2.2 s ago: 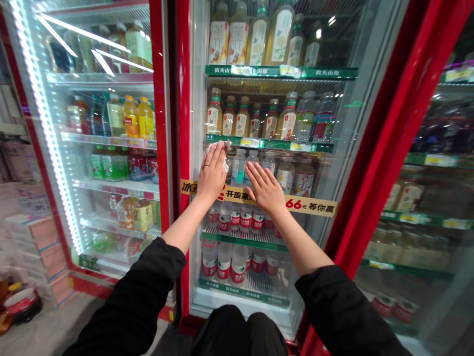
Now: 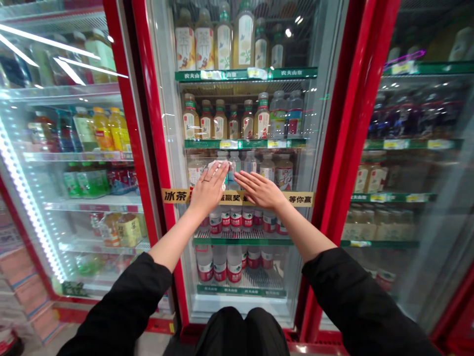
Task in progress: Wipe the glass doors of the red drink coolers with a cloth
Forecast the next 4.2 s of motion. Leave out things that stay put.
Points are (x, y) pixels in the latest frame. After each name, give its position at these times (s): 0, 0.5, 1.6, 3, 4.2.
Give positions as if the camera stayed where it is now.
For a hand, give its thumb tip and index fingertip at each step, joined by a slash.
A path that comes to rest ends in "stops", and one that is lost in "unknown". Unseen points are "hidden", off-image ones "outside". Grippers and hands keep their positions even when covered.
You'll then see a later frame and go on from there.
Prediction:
crumpled white cloth: (219, 170) (226, 165) (216, 156) (229, 159) (229, 162)
left hand: (219, 186)/(228, 165) (225, 181)/(234, 160) (221, 171)/(224, 150) (235, 175)/(238, 153) (236, 176)/(237, 153)
right hand: (245, 194)/(234, 178) (258, 188)/(257, 169) (258, 188)/(256, 170) (258, 189)/(256, 171) (271, 193)/(267, 177)

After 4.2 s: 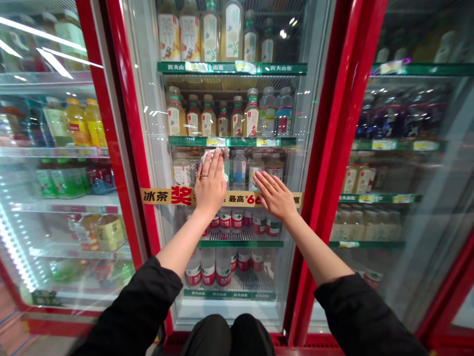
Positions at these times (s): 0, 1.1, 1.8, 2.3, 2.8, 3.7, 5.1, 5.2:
crumpled white cloth: (215, 160) (233, 167) (256, 167) (261, 164) (271, 164) (288, 165) (298, 177) (299, 171)
left hand: (222, 175)/(223, 151) (237, 183)/(241, 159) (255, 187)/(265, 162) (257, 185)/(269, 162) (264, 185)/(279, 162) (283, 185)/(298, 162) (296, 198)/(306, 184) (294, 192)/(308, 176)
right hand: (259, 194)/(254, 176) (262, 196)/(261, 178) (270, 195)/(269, 177) (274, 196)/(271, 178) (296, 197)/(287, 182) (308, 194)/(323, 172) stops

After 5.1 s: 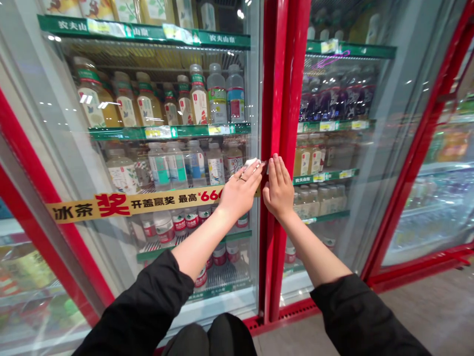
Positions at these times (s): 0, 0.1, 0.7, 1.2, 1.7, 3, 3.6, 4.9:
crumpled white cloth: (253, 165) (253, 159) (246, 162) (230, 155) (231, 154) (204, 157) (172, 165) (132, 173)
left hand: (253, 188)/(262, 172) (250, 182)/(262, 163) (242, 185)/(255, 160) (232, 177)/(240, 150) (230, 177)/(239, 148) (201, 183)/(211, 156) (177, 187)/(178, 162) (140, 193)/(134, 167)
right hand: (267, 184)/(270, 159) (268, 184)/(270, 159) (268, 185)/(271, 160) (264, 186)/(271, 161) (255, 190)/(263, 165) (221, 191)/(219, 170) (200, 192)/(198, 171) (166, 192)/(159, 170)

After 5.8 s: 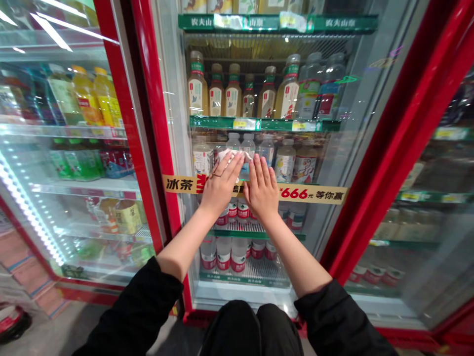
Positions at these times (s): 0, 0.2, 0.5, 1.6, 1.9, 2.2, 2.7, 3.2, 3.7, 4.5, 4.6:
crumpled white cloth: (232, 159) (229, 145) (232, 161) (191, 161) (177, 167) (175, 161) (183, 163) (188, 162) (200, 160) (206, 173) (202, 173)
left hand: (230, 175)/(244, 154) (225, 162)/(241, 143) (229, 175)/(248, 161) (179, 162)/(187, 155) (171, 171)/(178, 164) (170, 164)/(176, 157) (179, 166)/(181, 162) (180, 166)/(188, 163) (192, 161)/(199, 158) (198, 177)/(203, 171) (196, 177)/(198, 169)
right hand: (245, 182)/(251, 161) (246, 183)/(251, 162) (246, 184)/(251, 162) (210, 189)/(195, 171) (212, 191)/(193, 174) (212, 190)/(195, 173) (217, 187)/(202, 167) (223, 196)/(216, 177) (228, 202)/(220, 183) (226, 195)/(213, 174) (221, 187)/(204, 167)

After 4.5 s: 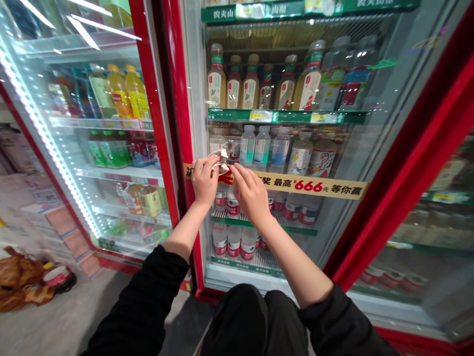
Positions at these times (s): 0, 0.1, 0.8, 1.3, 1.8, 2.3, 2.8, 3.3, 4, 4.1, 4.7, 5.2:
crumpled white cloth: (222, 162) (218, 161) (209, 162) (220, 166) (224, 159) (222, 154) (225, 155) (229, 154) (239, 167) (245, 166) (247, 159) (248, 157)
left hand: (215, 166)/(220, 160) (212, 165)/(215, 158) (195, 170)/(202, 157) (207, 163)/(213, 145) (203, 166)/(212, 146) (207, 166)/(213, 147) (209, 166)/(216, 148) (210, 166)/(217, 147) (216, 167)/(219, 148) (219, 168)/(219, 147) stops
right hand: (240, 183)/(228, 163) (236, 175)/(221, 156) (219, 167)/(211, 162) (222, 176)/(212, 168) (223, 172)/(215, 161) (222, 166)/(212, 154) (224, 167)/(216, 157) (227, 170)/(221, 153) (241, 178)/(230, 165) (247, 175)/(238, 161) (248, 170)/(238, 157) (250, 168)/(241, 156)

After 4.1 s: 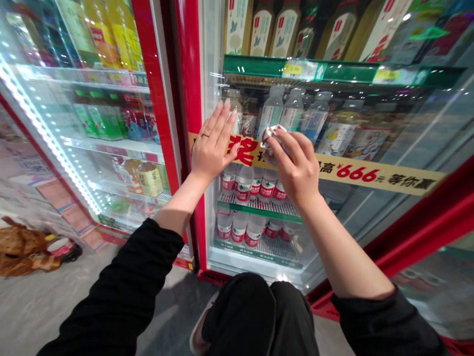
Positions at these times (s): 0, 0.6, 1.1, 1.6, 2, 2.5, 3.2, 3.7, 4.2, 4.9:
crumpled white cloth: (272, 139) (275, 131) (277, 128) (281, 128) (281, 142) (281, 141) (292, 127) (300, 131) (295, 145) (303, 133)
left hand: (234, 142)/(238, 112) (237, 145)/(237, 111) (236, 145)/(237, 112) (238, 145)/(236, 111) (237, 144)/(235, 110) (236, 145)/(234, 111) (271, 152)/(272, 93) (274, 153)/(271, 95) stops
right hand: (271, 153)/(263, 132) (273, 147)/(263, 127) (276, 144)/(267, 125) (279, 144)/(268, 127) (282, 153)/(268, 138) (283, 152)/(270, 137) (294, 141)/(280, 126) (301, 144)/(288, 125) (298, 154)/(287, 136) (302, 142)/(293, 121)

